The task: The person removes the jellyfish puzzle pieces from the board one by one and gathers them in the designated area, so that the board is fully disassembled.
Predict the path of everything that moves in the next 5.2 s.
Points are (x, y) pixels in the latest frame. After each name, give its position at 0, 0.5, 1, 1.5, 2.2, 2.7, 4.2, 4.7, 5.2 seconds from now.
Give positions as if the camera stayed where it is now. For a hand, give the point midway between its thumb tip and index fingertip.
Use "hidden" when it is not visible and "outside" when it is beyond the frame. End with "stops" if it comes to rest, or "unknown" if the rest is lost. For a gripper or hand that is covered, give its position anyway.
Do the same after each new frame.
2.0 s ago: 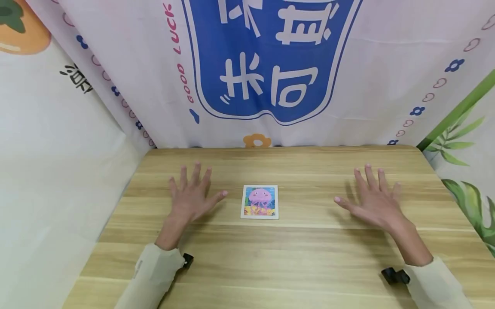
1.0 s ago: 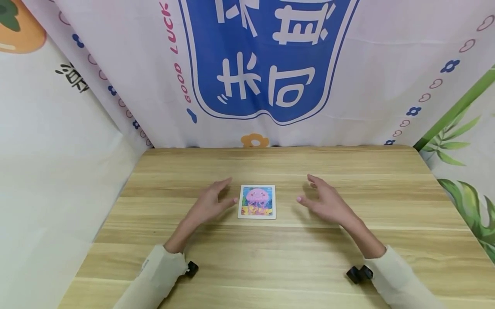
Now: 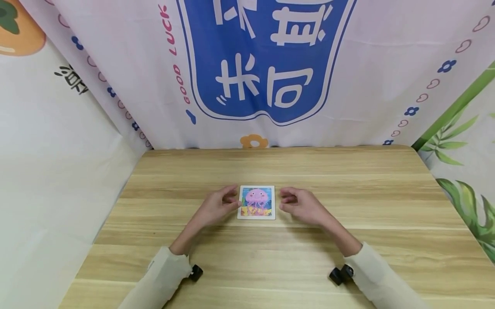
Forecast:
white square jellyfish puzzle board: (257, 202) (265, 200) (276, 196) stops
light blue corner puzzle piece with pink tab: (248, 192) (256, 191) (266, 187) stops
pink jellyfish face puzzle piece: (257, 193) (265, 192) (275, 188) (277, 186) (277, 187) (278, 187) hidden hidden hidden
blue corner puzzle piece with pink patch: (268, 192) (274, 191) (285, 187) (287, 186) (287, 186) (288, 186) hidden hidden hidden
left hand: (232, 194) (243, 192) (255, 187) (257, 186) (257, 188) (257, 192) (259, 202) stops
right hand: (273, 198) (275, 199) (285, 194) (286, 194) (285, 194) (284, 188) (262, 184) stops

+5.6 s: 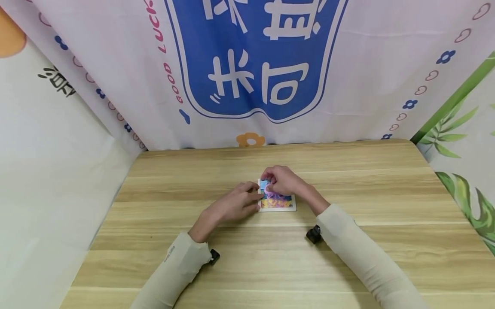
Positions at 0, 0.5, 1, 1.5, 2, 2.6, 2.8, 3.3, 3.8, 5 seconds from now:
light blue corner puzzle piece with pink tab: (265, 185) (263, 184) (263, 184) (269, 183) (279, 181) (294, 178) (297, 177) stops
right hand: (258, 185) (257, 184) (257, 180) (263, 179) (272, 177) (288, 173) (291, 172) stops

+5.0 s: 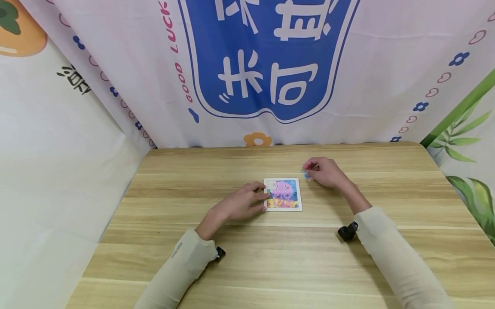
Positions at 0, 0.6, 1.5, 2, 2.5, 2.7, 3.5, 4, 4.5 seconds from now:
right hand: (298, 171) (287, 175) (278, 182) (276, 183) (275, 185) (275, 184) (276, 185) (275, 180) (276, 178)

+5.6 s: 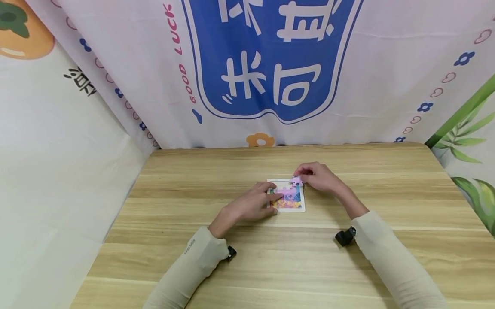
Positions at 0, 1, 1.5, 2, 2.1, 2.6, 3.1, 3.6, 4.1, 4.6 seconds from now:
pink jellyfish face puzzle piece: (296, 182) (321, 179) (329, 177) stops
right hand: (291, 177) (315, 174) (322, 173) (320, 171) (320, 171) (320, 174) (319, 173) (310, 173) (298, 178) (290, 181)

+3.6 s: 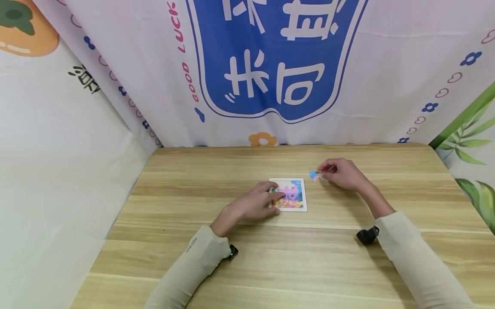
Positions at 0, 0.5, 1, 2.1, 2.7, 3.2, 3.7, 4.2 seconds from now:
left hand: (275, 202) (276, 202) (281, 201) stops
right hand: (313, 173) (300, 178) (292, 181) (288, 185) (289, 184) (288, 185) (290, 180) (291, 178)

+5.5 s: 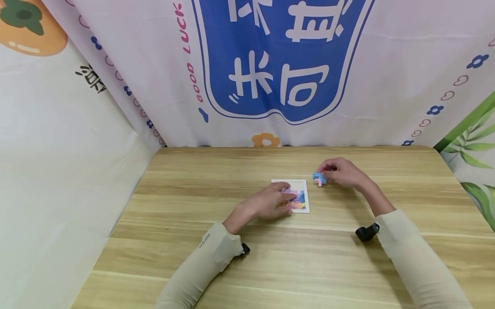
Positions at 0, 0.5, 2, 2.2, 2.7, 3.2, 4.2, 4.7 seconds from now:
blue corner puzzle piece with pink patch: (319, 179) (332, 177) (348, 179) stops
right hand: (313, 174) (324, 172) (340, 175) (340, 175) (340, 176) (327, 172) (295, 184) (284, 188)

